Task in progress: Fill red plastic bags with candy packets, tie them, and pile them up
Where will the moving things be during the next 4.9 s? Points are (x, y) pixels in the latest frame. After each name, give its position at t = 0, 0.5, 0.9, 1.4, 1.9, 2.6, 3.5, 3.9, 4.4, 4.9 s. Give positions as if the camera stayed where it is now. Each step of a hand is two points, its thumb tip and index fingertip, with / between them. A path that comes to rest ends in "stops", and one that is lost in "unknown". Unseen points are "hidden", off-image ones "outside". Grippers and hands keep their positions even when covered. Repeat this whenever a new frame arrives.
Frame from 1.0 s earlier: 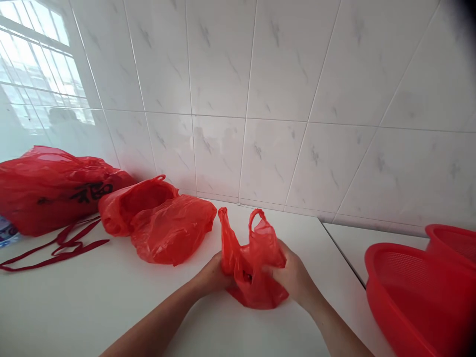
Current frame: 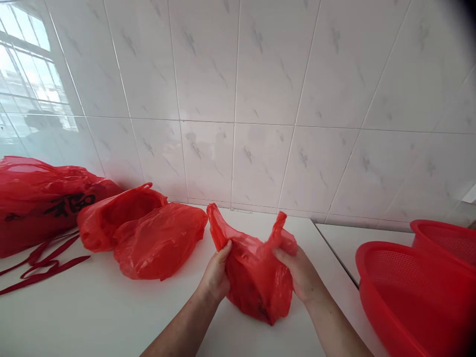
small red plastic bag with candy: (257, 277) (258, 288) (256, 303) (263, 308) (258, 305) (257, 306) (262, 265) (263, 270) (258, 299) (260, 306)
left hand: (232, 242)/(241, 243) (233, 248)/(246, 252) (249, 258)/(253, 271) (261, 276)/(254, 249) (236, 250)/(246, 253) (250, 258)/(259, 258) (226, 251)/(229, 251) (236, 255)/(244, 257) (238, 253)/(243, 263) (257, 282)/(258, 274)
right hand: (275, 246)/(267, 242) (280, 242)/(277, 267) (250, 259)/(245, 252) (255, 255)/(255, 272) unknown

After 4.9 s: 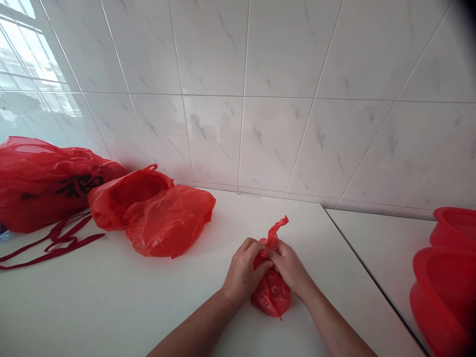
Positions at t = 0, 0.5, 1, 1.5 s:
left hand: (267, 264)/(268, 257) (262, 258)/(265, 250) (256, 262)/(261, 263) (264, 260)/(263, 264)
right hand: (265, 247)/(264, 253) (273, 246)/(269, 254) (270, 265)/(268, 258) (271, 257)/(264, 256)

